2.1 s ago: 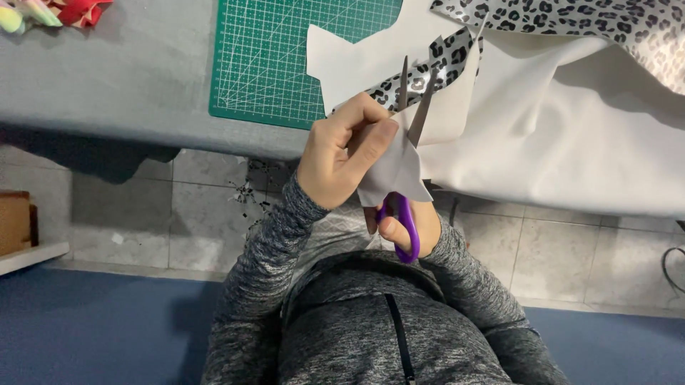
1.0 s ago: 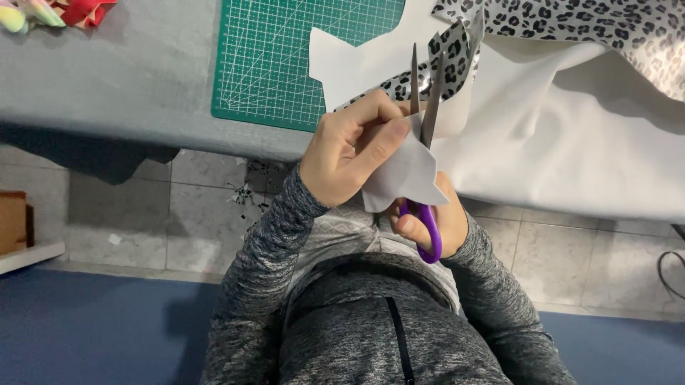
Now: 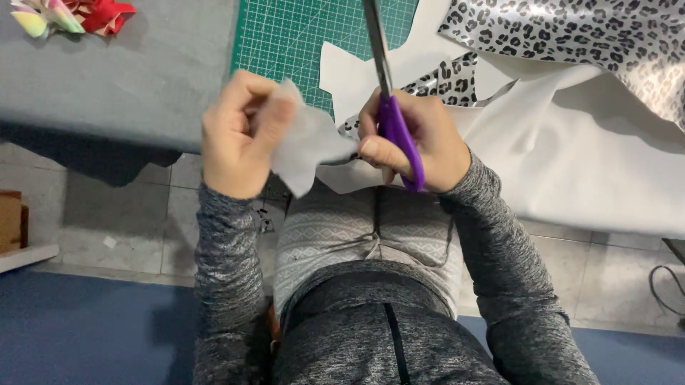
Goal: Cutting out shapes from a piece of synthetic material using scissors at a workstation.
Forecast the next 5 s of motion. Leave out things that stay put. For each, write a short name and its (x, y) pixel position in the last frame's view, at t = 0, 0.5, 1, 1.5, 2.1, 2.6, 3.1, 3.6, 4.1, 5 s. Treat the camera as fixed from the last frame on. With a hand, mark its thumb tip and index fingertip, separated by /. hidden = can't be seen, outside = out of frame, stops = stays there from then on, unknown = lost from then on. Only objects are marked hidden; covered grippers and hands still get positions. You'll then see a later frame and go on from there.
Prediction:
purple-handled scissors: (389, 102) (444, 148) (459, 152) (462, 159) (401, 231) (404, 228) (405, 230) (407, 233) (409, 228) (415, 230)
small white synthetic cutout: (305, 139) (361, 199) (381, 151) (374, 153) (365, 153) (366, 163) (367, 163) (372, 163) (374, 167) (384, 176)
left hand: (287, 100)/(277, 109) (387, 194)/(375, 112) (377, 189)/(385, 166) (389, 182)/(376, 175) (381, 184)/(377, 174) (382, 197)/(381, 184) (381, 197)/(379, 186) (384, 201)/(379, 186) (391, 203)/(386, 172) (394, 208)/(395, 201)
right hand: (359, 156)/(376, 145) (397, 188)/(401, 159) (407, 176)/(416, 166) (408, 176)/(420, 165) (384, 276)/(383, 249) (381, 276)/(386, 246) (382, 274)/(388, 251) (384, 280)/(398, 259) (389, 279)/(399, 251) (403, 283)/(413, 254)

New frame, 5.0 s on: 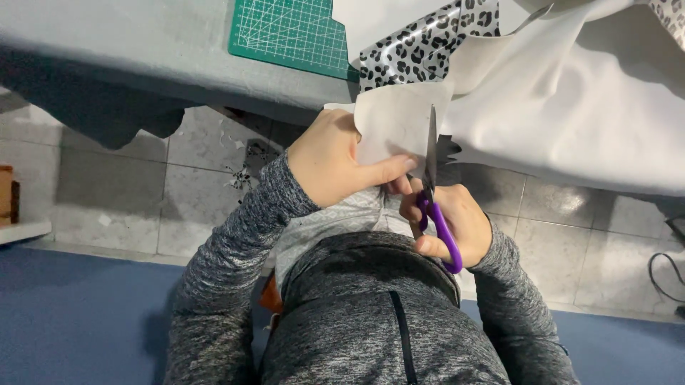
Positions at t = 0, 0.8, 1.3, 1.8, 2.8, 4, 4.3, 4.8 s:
small white synthetic cutout: (400, 126) (411, 121) (413, 123) (413, 124) (410, 129) (407, 130) (406, 133) (417, 148)
left hand: (411, 162)/(411, 157) (411, 161)/(405, 158) (412, 164)/(405, 162) (413, 165)/(396, 171) (419, 148)/(416, 135) (424, 151)/(419, 136) (423, 130)/(412, 112) (428, 141)/(413, 129)
right hand: (416, 247)/(424, 221) (417, 246)/(432, 223) (415, 245)/(432, 223) (413, 244)/(433, 223) (403, 234)/(411, 213) (400, 224)/(406, 208) (393, 226)/(407, 212) (398, 225)/(401, 210)

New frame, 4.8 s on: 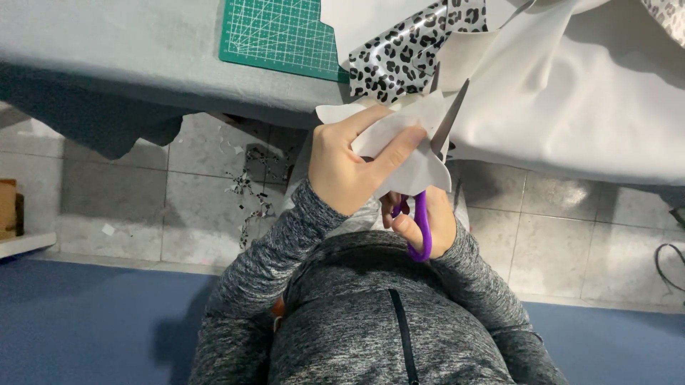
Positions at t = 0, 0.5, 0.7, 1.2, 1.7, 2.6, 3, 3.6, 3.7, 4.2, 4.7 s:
purple-handled scissors: (428, 176) (428, 177) (429, 175) (430, 174) (430, 173) (429, 181) (429, 183) (437, 186) (456, 176) (466, 137) (479, 126)
small white synthetic cutout: (407, 144) (409, 148) (411, 148) (408, 147) (402, 151) (388, 163) (384, 168) (382, 176) (383, 178) (384, 136) (392, 113)
left hand: (418, 137)/(403, 126) (417, 136)/(407, 128) (418, 137)/(407, 129) (418, 137)/(410, 127) (415, 138)/(403, 128) (412, 145)/(403, 139) (407, 153)/(399, 144) (405, 166)/(396, 152) (404, 173)/(393, 156) (373, 136)/(369, 85) (402, 146)/(391, 129)
right hand: (392, 222)/(396, 207) (398, 226)/(384, 180) (401, 223)/(388, 185) (401, 219)/(384, 184) (404, 224)/(399, 202) (408, 232)/(405, 211) (405, 237)/(407, 212) (411, 240)/(426, 222) (427, 232)/(427, 217) (413, 164)/(420, 161) (424, 147)/(431, 145)

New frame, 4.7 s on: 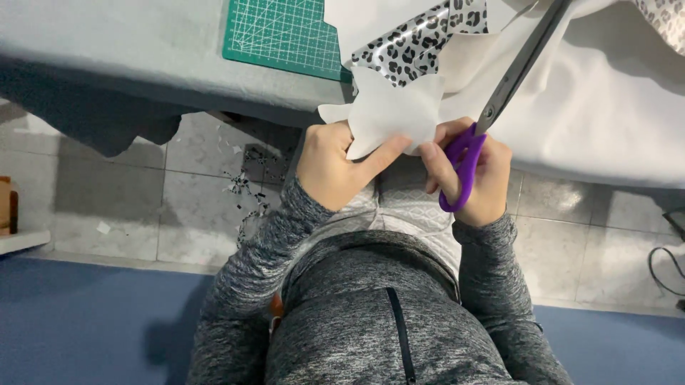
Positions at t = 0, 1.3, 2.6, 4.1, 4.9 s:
purple-handled scissors: (482, 126) (426, 183) (434, 183) (445, 161) (437, 167)
small white synthetic cutout: (395, 112) (398, 99) (407, 105) (424, 117) (408, 122)
left hand: (404, 146)/(393, 128) (405, 134)/(392, 122) (411, 142)/(404, 127) (430, 135)/(424, 138) (418, 143)/(419, 139)
right hand: (426, 147)/(433, 145) (403, 237)/(407, 208) (405, 236)/(423, 214) (409, 211)/(416, 191) (400, 209)/(412, 206)

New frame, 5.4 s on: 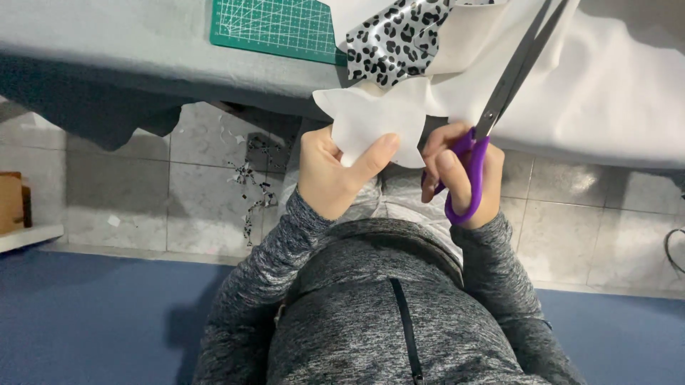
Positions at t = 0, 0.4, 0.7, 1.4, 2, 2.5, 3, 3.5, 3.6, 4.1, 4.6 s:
purple-handled scissors: (484, 126) (487, 108) (489, 113) (404, 180) (401, 154) (406, 161) (411, 161) (417, 167) (417, 169) (418, 169) (423, 178)
small white synthetic cutout: (380, 121) (385, 129) (405, 98) (389, 68) (393, 67) (399, 71) (410, 86) (412, 94) (415, 97) (415, 105) (423, 112)
left hand: (391, 142)/(392, 136) (393, 154)/(393, 143) (387, 133)/(386, 109) (379, 113)/(365, 73) (381, 115)/(357, 65) (381, 119)/(356, 52) (386, 132)/(369, 33) (392, 137)/(379, 29) (391, 139)/(381, 33) (394, 136)/(394, 34) (391, 143)/(412, 47)
right hand: (443, 152)/(432, 156) (432, 137)/(434, 137) (427, 140)/(431, 134) (384, 233)/(385, 207) (370, 210)/(380, 181) (374, 214)/(393, 191) (387, 224)/(393, 191) (391, 227)/(414, 204) (392, 229)/(415, 205) (397, 227)/(410, 200) (405, 234)/(426, 210)

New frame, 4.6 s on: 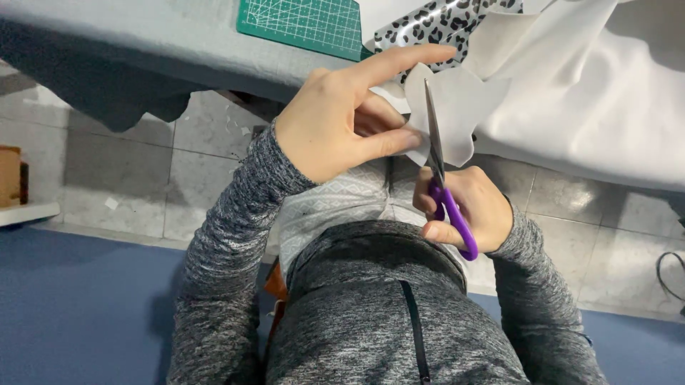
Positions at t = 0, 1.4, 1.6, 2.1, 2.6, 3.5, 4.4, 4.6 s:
purple-handled scissors: (439, 180) (441, 179) (442, 176) (437, 171) (438, 169) (432, 163) (441, 163) (441, 163)
small white synthetic cutout: (452, 112) (451, 123) (451, 120) (450, 117) (454, 122) (450, 123) (474, 108) (474, 108)
left hand: (415, 142)/(447, 47) (419, 157)/(460, 54) (425, 150)/(435, 61) (425, 132)/(419, 125) (433, 135)/(438, 118) (429, 116)/(425, 102) (432, 114)/(427, 107) (431, 116)/(423, 113)
right hand: (419, 235)/(438, 212) (419, 238)/(443, 211) (420, 232)/(443, 212) (404, 222)/(419, 202) (408, 220)/(413, 194) (397, 218)/(414, 201) (407, 217)/(409, 195) (410, 217)/(412, 200)

